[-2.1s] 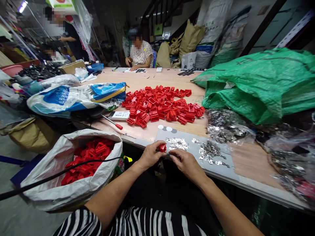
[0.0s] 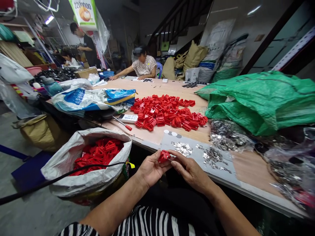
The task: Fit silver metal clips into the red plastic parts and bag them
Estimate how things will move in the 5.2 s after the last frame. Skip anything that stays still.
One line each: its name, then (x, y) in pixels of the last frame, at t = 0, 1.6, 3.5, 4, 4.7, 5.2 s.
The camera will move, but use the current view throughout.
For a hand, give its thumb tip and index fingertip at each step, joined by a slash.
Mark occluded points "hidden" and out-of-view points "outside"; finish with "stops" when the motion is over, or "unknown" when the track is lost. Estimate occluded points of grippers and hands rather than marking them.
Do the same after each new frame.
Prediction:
bunch of red plastic parts: hidden (161, 118) (158, 126) (155, 128) (154, 131) (154, 130)
left hand: (160, 149)/(166, 152) (145, 154)/(152, 153) unknown
right hand: (172, 161)/(165, 151) (125, 144)/(123, 136) (166, 116)/(171, 111) (163, 126)/(165, 121) (177, 120)/(176, 116) (167, 125)/(168, 120)

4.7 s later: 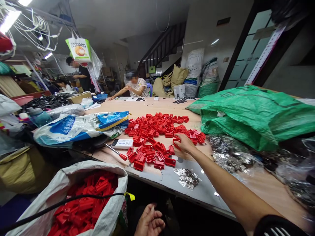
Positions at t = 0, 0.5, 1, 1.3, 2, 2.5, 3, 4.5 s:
red plastic part: hidden hidden hidden hidden (169, 226) outside (176, 233) (168, 230)
small yellow-handled screwdriver: hidden hidden hidden hidden outside (254, 223) (238, 206) (237, 204)
bunch of red plastic parts: (152, 155) (151, 155) (147, 156) (147, 161) stops
left hand: (154, 205)/(154, 205) (154, 205)/(154, 205) (155, 207)/(156, 206) (156, 208)/(157, 207) (176, 232)/(174, 219) outside/(175, 227) outside/(175, 224) (170, 231)/(167, 220)
right hand: (173, 141)/(172, 136) (164, 147)/(164, 142) (164, 155)/(162, 147) (168, 154)/(164, 148) outside/(171, 223) (242, 215)/(239, 214) (231, 202)/(230, 203) (233, 201)/(228, 200)

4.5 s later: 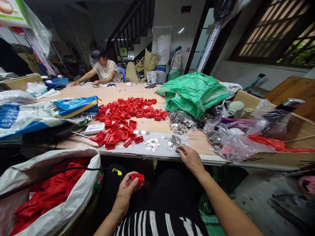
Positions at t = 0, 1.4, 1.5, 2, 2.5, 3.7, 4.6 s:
red plastic part: (137, 178) (154, 171) (160, 166) (160, 162) (163, 165) (159, 158) (158, 157)
small yellow-handled screwdriver: (181, 150) (183, 151) (180, 150) (174, 152) (172, 154) stops
silver metal clip: hidden (172, 149) (168, 149) (162, 151) stops
left hand: (138, 177)/(137, 174) (155, 164)/(155, 160) (163, 157)/(162, 155) (164, 152)/(163, 155) (166, 155)/(164, 158) (162, 155)/(164, 158) (162, 156)/(163, 159)
right hand: (179, 149)/(177, 149) (173, 148)/(174, 149) (170, 148)/(171, 150) (165, 150)/(166, 152) (166, 151)/(166, 152) (166, 154)/(165, 154) (166, 154)/(167, 155)

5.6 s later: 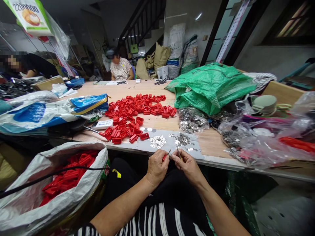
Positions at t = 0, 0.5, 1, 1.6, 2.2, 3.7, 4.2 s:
red plastic part: (164, 158) (164, 158) (164, 158) (171, 157) (169, 159) (153, 160) (149, 162)
small yellow-handled screwdriver: (179, 155) (180, 158) (181, 157) (197, 153) (193, 154) (179, 162) (162, 162)
silver metal clip: hidden hidden (172, 155) (191, 150) (186, 150) (167, 158) (156, 160)
left hand: (167, 155)/(170, 159) (167, 156)/(170, 159) (168, 156)/(169, 159) (175, 149)/(174, 150) (174, 152)/(176, 153) (158, 164)/(156, 154) (154, 166)/(154, 155)
right hand: (172, 155)/(174, 157) (171, 156)/(172, 154) (174, 155)/(174, 155) (190, 152)/(189, 151) (188, 152)/(184, 148) (170, 159)/(170, 158) (158, 161)/(155, 162)

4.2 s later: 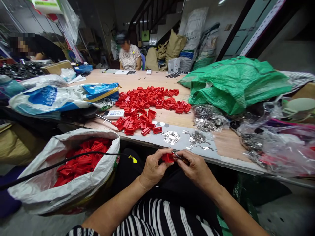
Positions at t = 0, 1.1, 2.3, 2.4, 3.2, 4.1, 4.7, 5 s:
red plastic part: (168, 158) (170, 159) (160, 149) (159, 148) (154, 146) (157, 144) (157, 145) (158, 146)
small yellow-handled screwdriver: (181, 159) (184, 155) (178, 144) (177, 143) hidden (171, 143) stops
left hand: (173, 162)/(173, 151) (174, 162)/(175, 152) (163, 151)/(159, 145) (162, 150)/(159, 144) (157, 148)/(154, 143) (161, 146)/(160, 139) (161, 148)/(160, 140) (162, 149)/(162, 141)
right hand: (177, 158)/(173, 158) (175, 154)/(178, 156) (172, 144)/(171, 145) (173, 142)/(171, 141) (167, 140)/(165, 141) (163, 142)/(165, 144) stops

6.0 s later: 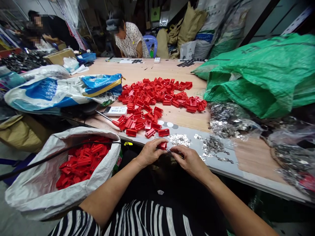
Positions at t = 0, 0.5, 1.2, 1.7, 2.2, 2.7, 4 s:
red plastic part: (162, 146) (163, 146) (163, 147) (163, 152) (159, 154) (149, 153) hidden
small yellow-handled screwdriver: (173, 153) (171, 152) (169, 152) (172, 156) (168, 157) (158, 155) hidden
left hand: (167, 151)/(170, 142) (166, 152)/(169, 143) (167, 152)/(169, 144) (160, 146)/(159, 147) (154, 148)/(159, 149) (145, 148)/(149, 148) (126, 153)/(138, 148)
right hand: (174, 153)/(170, 152) (174, 153)/(170, 153) (172, 153)/(169, 153) (174, 156)/(168, 145) (167, 161)/(160, 150) (156, 158)/(149, 150) (100, 164)/(99, 150)

